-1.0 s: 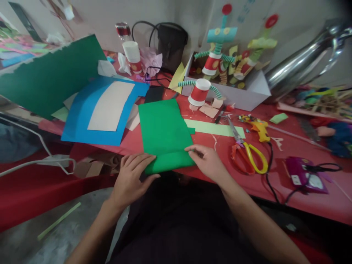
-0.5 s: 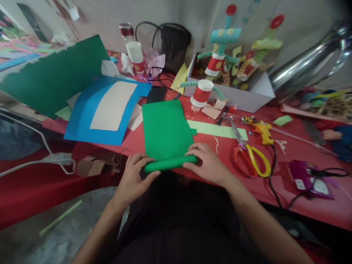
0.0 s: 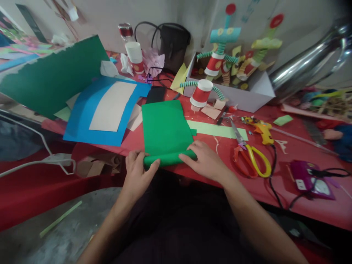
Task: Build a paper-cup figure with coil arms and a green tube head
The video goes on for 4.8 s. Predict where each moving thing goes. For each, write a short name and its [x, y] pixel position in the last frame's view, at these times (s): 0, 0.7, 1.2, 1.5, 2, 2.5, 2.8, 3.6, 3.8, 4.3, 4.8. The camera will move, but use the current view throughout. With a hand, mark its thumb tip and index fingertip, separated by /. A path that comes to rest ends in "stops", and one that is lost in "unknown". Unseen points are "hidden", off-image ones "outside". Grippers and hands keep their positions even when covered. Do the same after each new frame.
bright green paper sheet: [167, 135] [167, 132] [166, 130] [166, 130] [165, 128] [164, 130] [159, 133] [149, 134] [153, 132] [144, 153] [158, 156]
left hand: [157, 160]/[151, 159] [157, 152]/[157, 147] [157, 148]/[159, 142] [137, 152]/[132, 138] [162, 156]/[162, 144] [157, 172]/[155, 164] [150, 153]/[148, 152] [136, 150]/[133, 142] [139, 152]/[136, 143] [121, 167]/[128, 159] [148, 162]/[139, 146]
right hand: [180, 156]/[186, 154] [178, 147]/[185, 144] [178, 144]/[179, 147] [177, 144]/[178, 146] [176, 146]/[174, 139] [170, 158]/[167, 143] [155, 167]/[150, 150] [169, 156]/[170, 155] [172, 155]/[176, 156] [175, 139]/[171, 135] [179, 152]/[181, 134]

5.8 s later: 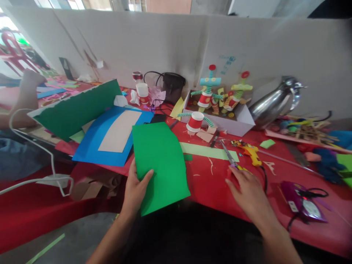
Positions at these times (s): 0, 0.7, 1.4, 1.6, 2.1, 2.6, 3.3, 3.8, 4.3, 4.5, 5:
bright green paper sheet: [161, 165] [163, 167] [150, 138] [153, 146] [155, 146] [160, 149] [159, 150] [159, 151] [149, 148] [138, 141] [188, 180]
red and yellow scissors: [234, 163] [237, 170] [231, 185] [223, 187] [204, 209] [190, 204] [194, 202] [193, 198] [210, 201] [233, 187] [235, 162]
left hand: [153, 171]/[141, 156] [153, 172]/[140, 156] [145, 152]/[128, 138] [146, 152]/[130, 140] [147, 147]/[130, 135] [153, 152]/[137, 140] [153, 152]/[137, 139] [150, 153]/[134, 142] [141, 147]/[123, 137] [142, 154]/[110, 141] [197, 214]/[187, 185]
right hand: [226, 178]/[225, 167] [242, 182]/[243, 170] [232, 217]/[222, 197] [217, 213]/[215, 202] [218, 221]/[197, 210] [199, 206]/[186, 208] [200, 205]/[192, 210] [197, 204]/[185, 202] [213, 217]/[202, 199] [221, 195]/[219, 179] [231, 167]/[230, 156]

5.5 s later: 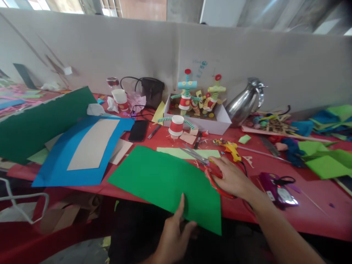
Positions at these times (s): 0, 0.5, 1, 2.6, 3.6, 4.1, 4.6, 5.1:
bright green paper sheet: [168, 185] [170, 180] [175, 157] stops
red and yellow scissors: [211, 168] [216, 156] [213, 150] [216, 153] stops
blue paper sheet: [81, 151] [81, 151] [81, 151] [80, 144] [162, 201] [167, 200] [170, 200] [175, 200]
beige paper sheet: [92, 144] [92, 144] [92, 144] [79, 131] [96, 141] stops
left hand: [195, 220]/[181, 194] [196, 223]/[197, 196] [199, 216]/[198, 190] [77, 149]/[82, 137] unknown
right hand: [210, 172]/[208, 158] [216, 159]/[214, 150] [223, 152]/[210, 146] [92, 130]/[88, 129] [172, 247]/[157, 230] [197, 201]/[196, 180] [199, 194]/[198, 177] [200, 197]/[198, 180]

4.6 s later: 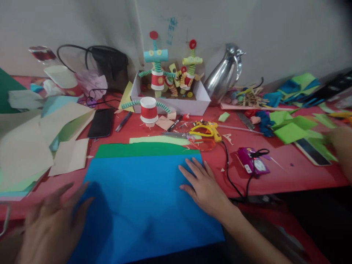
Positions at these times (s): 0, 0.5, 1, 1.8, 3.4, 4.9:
blue paper sheet: [144, 205] [138, 215] stops
left hand: [101, 196]/[101, 175] [140, 191]/[140, 172] [138, 187]/[138, 170] [132, 186]/[134, 167] [138, 191]/[139, 174] [141, 190]/[143, 172]
right hand: [181, 186]/[178, 167] [181, 188]/[179, 170] [180, 186]/[178, 167] [210, 214]/[207, 188] [210, 219]/[209, 193] [140, 151]/[135, 150]

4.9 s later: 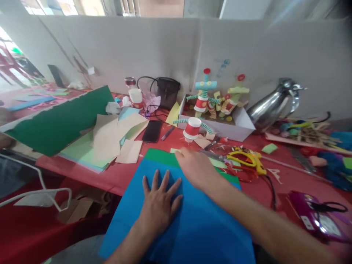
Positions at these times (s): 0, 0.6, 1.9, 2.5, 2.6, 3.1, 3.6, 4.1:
black pen: [211, 146] hidden [225, 135] [162, 149] [161, 150] [159, 151] [186, 157] [219, 167]
right hand: [187, 159]/[181, 157] [176, 160]/[174, 161] [232, 135]/[230, 134] [160, 146]/[161, 149] [158, 147]/[159, 149] [156, 148]/[156, 152] [184, 154]/[184, 158] [221, 166]/[220, 171]

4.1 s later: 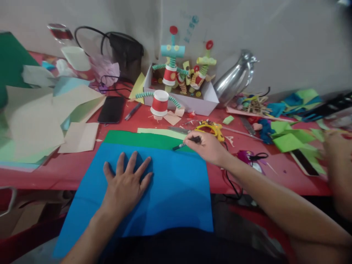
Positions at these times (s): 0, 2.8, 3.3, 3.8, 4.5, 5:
bright green paper sheet: [151, 141] [151, 141] [151, 141] [151, 141] [153, 163] [140, 166]
blue paper sheet: [146, 191] [93, 151] outside [15, 120] stops
black pen: [186, 143] hidden hidden [163, 173] [126, 112] [126, 112]
left hand: [149, 173]/[150, 158] [31, 193]/[26, 183] outside [1, 147]/outside [106, 208]/[98, 199] [149, 209]/[149, 199]

